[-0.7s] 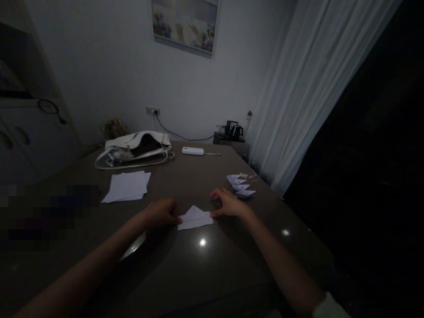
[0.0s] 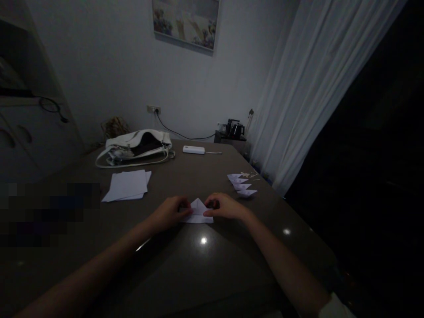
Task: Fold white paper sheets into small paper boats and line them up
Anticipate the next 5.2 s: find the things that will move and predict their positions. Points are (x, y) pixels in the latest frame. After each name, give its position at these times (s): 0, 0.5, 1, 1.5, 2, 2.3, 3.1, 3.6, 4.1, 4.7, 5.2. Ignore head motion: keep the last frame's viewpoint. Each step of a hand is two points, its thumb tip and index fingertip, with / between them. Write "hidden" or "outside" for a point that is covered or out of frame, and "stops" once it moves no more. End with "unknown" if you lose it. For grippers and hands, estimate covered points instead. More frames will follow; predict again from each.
partly folded white paper sheet: (198, 213) (199, 201) (195, 197) (197, 198) (200, 198) (199, 196) (197, 199) (198, 197) (197, 197) (198, 194) (200, 194)
left hand: (193, 211)/(190, 210) (194, 200)/(194, 194) (197, 206)/(197, 192) (195, 207)/(200, 188) (194, 204)/(201, 192) (192, 203)/(200, 189) (197, 204)/(198, 200) (198, 201)/(198, 205) (198, 200)/(197, 207) (196, 197)/(198, 191) (196, 198)/(199, 191)
right hand: (205, 216)/(204, 208) (205, 200)/(205, 192) (202, 205)/(200, 197) (202, 205)/(200, 197) (203, 203)/(201, 193) (203, 204)/(203, 187) (202, 200)/(200, 194) (206, 193)/(204, 191) (206, 192)/(205, 193) stops

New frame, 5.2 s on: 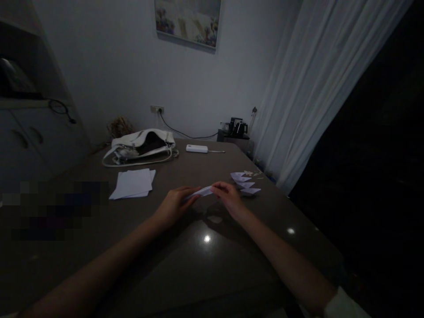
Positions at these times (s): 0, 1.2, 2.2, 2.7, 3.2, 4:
partly folded white paper sheet: (203, 192) (204, 193) (203, 198) (204, 196) (203, 201) (205, 204)
left hand: (199, 196)/(203, 190) (201, 197)/(202, 201) (201, 198)/(201, 207) stops
right hand: (211, 188)/(211, 189) (211, 188)/(209, 188) (207, 193)/(205, 192) (205, 194)/(204, 195) (206, 193)/(205, 195) (203, 199)/(203, 199)

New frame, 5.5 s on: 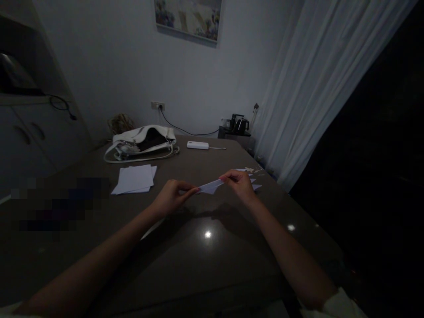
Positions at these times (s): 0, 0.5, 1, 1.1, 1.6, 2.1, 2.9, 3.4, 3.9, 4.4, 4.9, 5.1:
partly folded white paper sheet: (210, 187) (208, 189) (204, 196) (199, 194) (207, 196) (224, 179) (199, 183) (207, 187) (208, 187) (207, 191) stops
left hand: (199, 190)/(200, 193) (197, 187)/(199, 188) (201, 195)/(200, 200) (199, 193)/(198, 198) (202, 196)/(199, 202) (189, 184)/(191, 185) (197, 189)/(198, 190) (205, 196)/(211, 190) (204, 195)/(208, 186) (202, 197)/(205, 185) stops
right hand: (219, 178)/(219, 180) (220, 180)/(220, 182) (213, 183)/(213, 186) (221, 175)/(221, 179) (209, 188)/(208, 191) (230, 175)/(229, 177) (213, 184)/(213, 191) (205, 190)/(201, 195) (207, 189)/(203, 196) (210, 185)/(210, 195) (208, 188)/(204, 192) (207, 191)/(206, 190)

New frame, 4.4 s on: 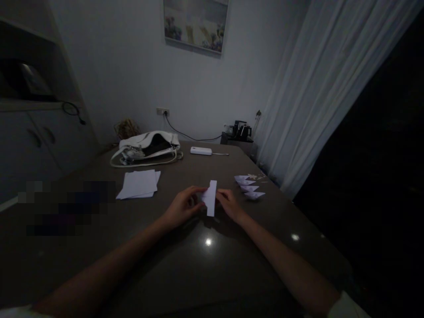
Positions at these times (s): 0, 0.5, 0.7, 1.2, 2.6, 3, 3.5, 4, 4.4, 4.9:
left hand: (205, 204)/(208, 191) (205, 203)/(207, 189) (205, 204)/(207, 192) (206, 207)/(207, 194) (205, 197)/(205, 198) (206, 199)/(207, 204) (202, 196)/(198, 195) (203, 202)/(204, 199) (205, 204)/(205, 203) (204, 198)/(204, 197)
right hand: (213, 192)/(213, 201) (211, 194)/(207, 198) (209, 197)/(209, 197) (211, 201)/(212, 197) (210, 195)/(210, 192) (209, 196)/(208, 196) (208, 196)/(208, 195) (206, 196)/(206, 200) (207, 200)/(212, 200) (211, 196)/(210, 194)

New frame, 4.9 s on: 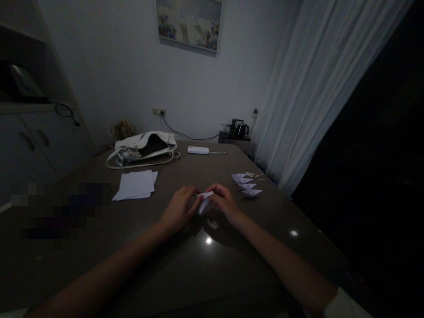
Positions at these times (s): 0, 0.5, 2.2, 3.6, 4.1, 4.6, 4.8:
partly folded white paper sheet: (205, 201) (205, 202) (208, 197) (203, 206) (201, 206) stops
left hand: (202, 198)/(201, 197) (202, 196)/(204, 201) (206, 207)/(208, 195) (205, 200)/(205, 206) (203, 200)/(202, 206) stops
right hand: (208, 196)/(207, 194) (207, 200)/(208, 195) (213, 190)/(212, 184) (206, 200)/(205, 201) (206, 201)/(205, 202) (204, 202)/(203, 203) (203, 203)/(202, 204)

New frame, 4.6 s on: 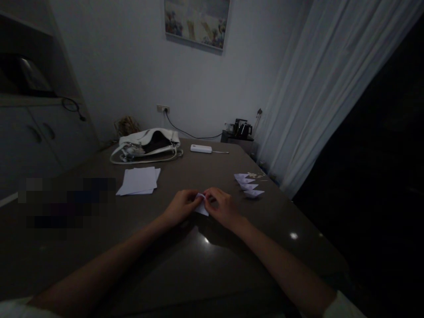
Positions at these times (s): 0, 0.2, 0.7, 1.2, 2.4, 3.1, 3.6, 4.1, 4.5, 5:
left hand: (203, 197)/(204, 202) (202, 199)/(204, 201) (204, 198)/(206, 201) (203, 195)/(203, 201) (204, 195)/(204, 190) (203, 195)/(201, 199) (202, 193)/(198, 199) stops
right hand: (206, 200)/(205, 201) (204, 201)/(204, 202) (207, 200)/(205, 201) (206, 195)/(205, 201) (205, 196)/(203, 187) (203, 199)/(204, 201) (203, 200)/(206, 197) (207, 192)/(207, 196) (209, 190)/(210, 196) (211, 189)/(212, 198)

